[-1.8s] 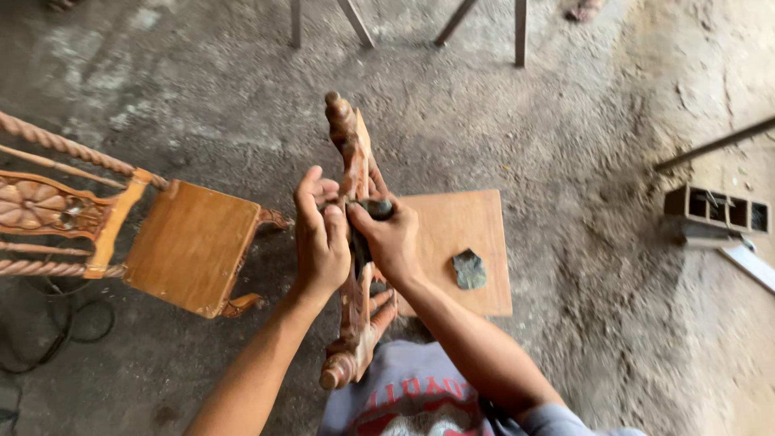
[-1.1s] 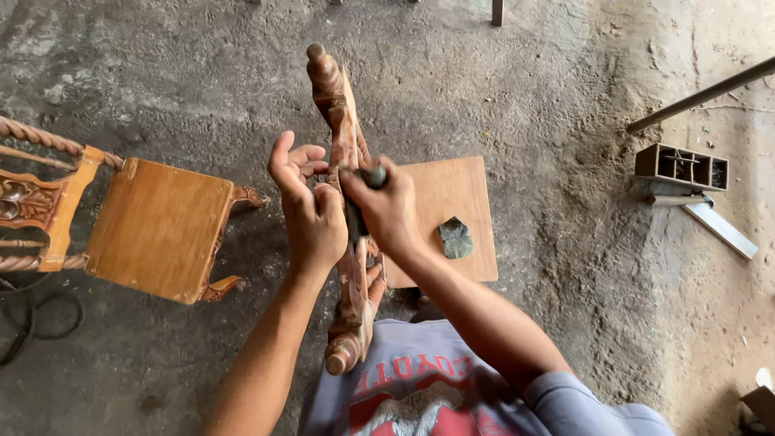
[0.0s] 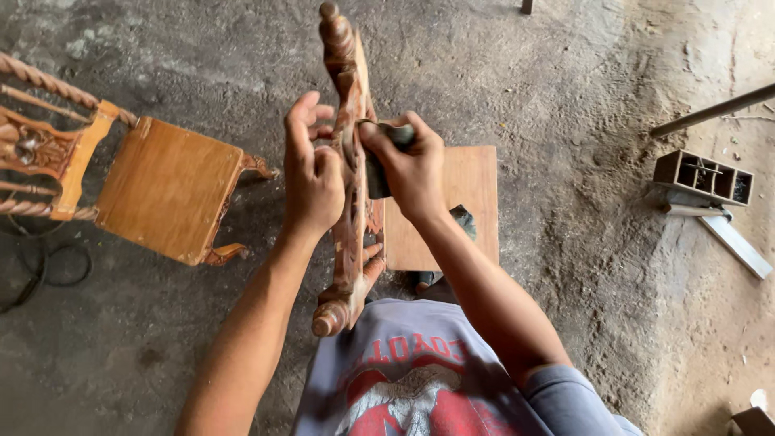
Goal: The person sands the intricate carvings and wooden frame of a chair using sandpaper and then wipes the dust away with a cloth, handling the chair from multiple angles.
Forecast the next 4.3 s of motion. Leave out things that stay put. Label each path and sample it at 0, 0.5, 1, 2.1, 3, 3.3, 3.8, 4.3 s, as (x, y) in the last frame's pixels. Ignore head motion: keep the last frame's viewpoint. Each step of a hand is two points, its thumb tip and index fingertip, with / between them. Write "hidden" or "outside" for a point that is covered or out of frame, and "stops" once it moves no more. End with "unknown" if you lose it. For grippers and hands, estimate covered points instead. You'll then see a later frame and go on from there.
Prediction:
carved wooden chair with twisted posts: (377, 208) (372, 214) (363, 207) (362, 202) (409, 188) stops
small folded sandpaper piece: (384, 151) (372, 249) (356, 249) (356, 252) (484, 259) (498, 280) (503, 283) (469, 261)
left hand: (321, 153)/(316, 97) (322, 149)/(345, 143) (316, 144)/(333, 148) (314, 131)/(331, 141) (471, 238)/(469, 195) (487, 290)/(477, 276) (470, 284)/(459, 283) (453, 235)/(431, 220)
right hand: (361, 144)/(376, 155) (336, 252)/(362, 250) (327, 251)/(358, 252) (325, 241)/(358, 242) (480, 269)/(468, 254) (506, 290)/(488, 275) (531, 297)/(484, 277) (487, 271)/(471, 278)

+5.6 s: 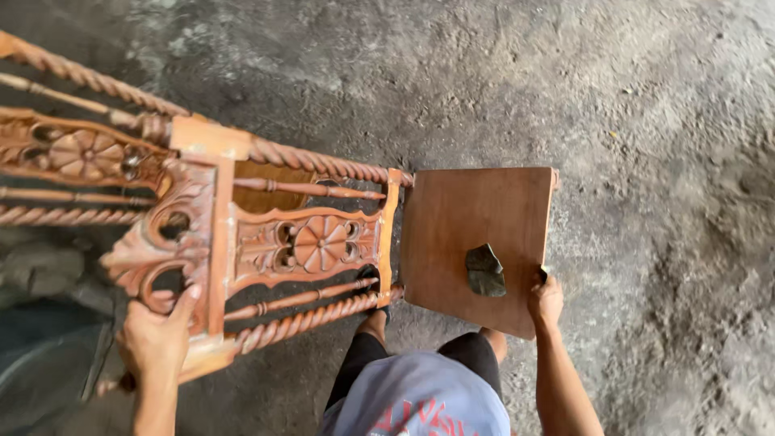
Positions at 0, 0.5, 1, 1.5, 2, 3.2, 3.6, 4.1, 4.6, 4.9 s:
carved wooden chair with twisted posts: (360, 242) (348, 235) (371, 230) (371, 216) (355, 216) (390, 215) (418, 173) stops
small folded sandpaper piece: (541, 276) (515, 334) (444, 281) (542, 309) hidden (579, 300) (339, 219) (392, 161) (368, 148) (362, 138)
larger sandpaper piece, dark with yellow backing: (486, 270) (486, 270) (441, 281) (525, 303) (557, 296) (610, 300) (332, 214) (323, 127) stops
left hand: (199, 295)/(172, 306) (164, 229)/(143, 235) (197, 259)/(166, 253) (162, 215)/(139, 211) (110, 151)/(101, 164) (234, 159)/(208, 145) (325, 205)/(334, 204) (308, 115)/(327, 115) (318, 118)/(337, 115) (316, 116)/(337, 110)
right hand: (537, 275)/(543, 279) (511, 324)/(516, 322) (432, 289)/(447, 280) (525, 311)/(533, 310) (544, 292)/(534, 291) (561, 279)/(574, 284) (327, 214)/(330, 216) (377, 170)/(391, 164) (352, 156)/(372, 150) (360, 151)/(375, 138)

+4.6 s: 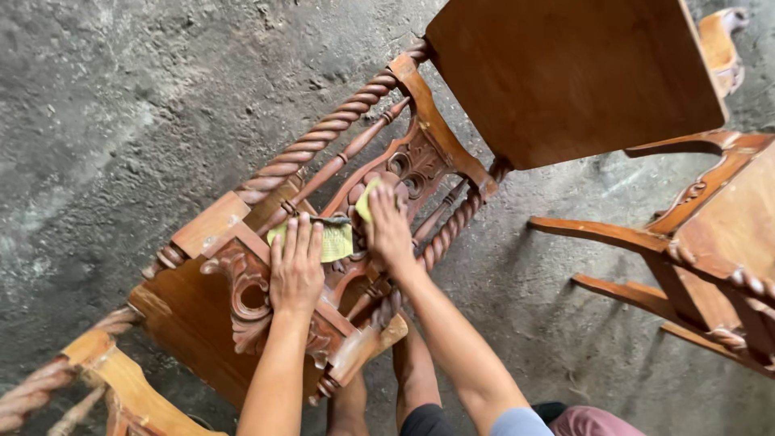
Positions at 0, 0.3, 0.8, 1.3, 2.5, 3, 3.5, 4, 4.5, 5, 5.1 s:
small folded sandpaper piece: (369, 200) (354, 202) (367, 152) (357, 222) (459, 170) (427, 78) (419, 36) (449, 79) (427, 75) (410, 30) (429, 68)
larger sandpaper piece, dark with yellow backing: (317, 240) (315, 243) (312, 246) (308, 243) (356, 195) (375, 130) (375, 121) (378, 115) (392, 109) (385, 99) (385, 101)
left hand: (311, 251)/(316, 224) (309, 253)/(310, 222) (306, 255)/(306, 225) (304, 253)/(305, 224) (334, 203)/(349, 172) (380, 145)/(376, 114) (379, 136)/(377, 103) (382, 127)/(380, 96) (388, 119)/(385, 88) (389, 115)/(384, 84) (386, 111)/(382, 80)
right hand: (369, 224)/(376, 195) (368, 211)/(363, 185) (364, 190)/(357, 169) (375, 226)/(370, 204) (461, 188)/(461, 166) (433, 97)/(432, 66) (432, 68)/(426, 40) (455, 97)/(447, 73) (433, 85)/(424, 53) (423, 66)/(417, 34) (432, 79)/(422, 47)

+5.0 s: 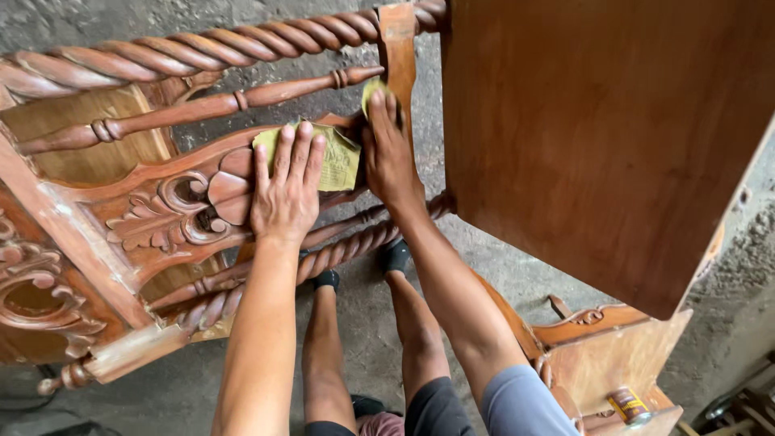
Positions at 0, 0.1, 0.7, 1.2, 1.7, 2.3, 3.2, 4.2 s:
small folded sandpaper piece: (375, 98) (377, 152) (380, 141) (378, 118) (386, 135) (394, 116) (385, 112) (386, 129)
larger sandpaper piece, dark with yellow backing: (311, 157) (309, 161) (312, 160) (314, 163) (312, 155) (315, 162) (311, 166) (316, 176)
left hand: (307, 177)/(317, 140) (305, 173)/(316, 136) (309, 178)/(320, 139) (313, 180)/(323, 142) (310, 172)/(323, 133) (310, 181)/(323, 143) (310, 183)/(318, 146) (314, 192)/(322, 152)
right hand: (373, 143)/(380, 108) (376, 163)/(378, 126) (378, 165)/(382, 129) (378, 153)/(382, 118) (383, 151)/(387, 118) (389, 149)/(398, 117) (384, 150)/(388, 117) (387, 137)/(387, 102)

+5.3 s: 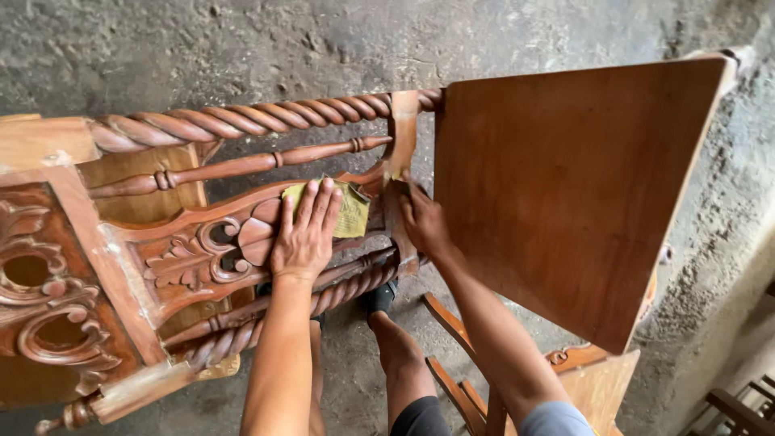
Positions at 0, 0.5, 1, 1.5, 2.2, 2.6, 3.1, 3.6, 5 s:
small folded sandpaper piece: (400, 184) (403, 129) (427, 91) (411, 140) (414, 122) (420, 105) (421, 81) (430, 84) (409, 75)
larger sandpaper piece, dark with yellow backing: (328, 208) (328, 211) (334, 206) (332, 206) (337, 204) (338, 201) (342, 196) (341, 198) (340, 187)
left hand: (327, 221)/(337, 188) (324, 224)/(335, 191) (325, 223)/(339, 191) (327, 218)/(339, 186) (336, 215)/(347, 184) (335, 216)/(347, 184) (338, 211)/(351, 181) (336, 213)/(350, 182) (335, 203)/(347, 172)
right hand: (407, 187)/(408, 160) (398, 158)/(405, 137) (411, 126)/(418, 105) (403, 149)/(412, 121) (406, 139)/(411, 108) (409, 129)/(420, 100) (417, 105)/(431, 82) (427, 109)/(433, 87) (411, 95)/(421, 71)

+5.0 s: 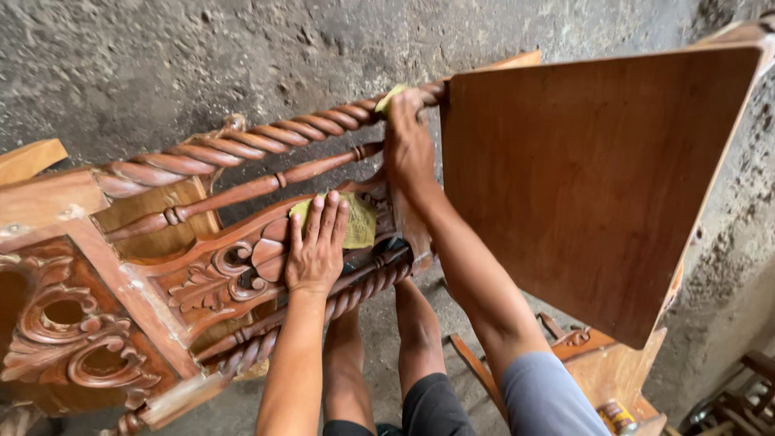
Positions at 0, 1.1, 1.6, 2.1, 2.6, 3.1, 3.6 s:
small folded sandpaper piece: (391, 98) (399, 120) (383, 159) (401, 170) (416, 222) (411, 239) (374, 205)
larger sandpaper piece, dark with yellow backing: (337, 219) (338, 219) (330, 205) (333, 206) (332, 203) (323, 204) (293, 211)
left hand: (334, 235)/(341, 203) (334, 233)/(342, 199) (327, 219)/(338, 186) (330, 219)/(343, 187) (331, 218)/(340, 185) (325, 219)/(333, 185) (291, 225)/(298, 189)
right hand: (396, 118)/(403, 92) (390, 161)/(397, 135) (384, 189)/(393, 161) (393, 208)/(399, 186) (405, 228)/(410, 204) (403, 247)/(410, 224) (373, 226)/(375, 202)

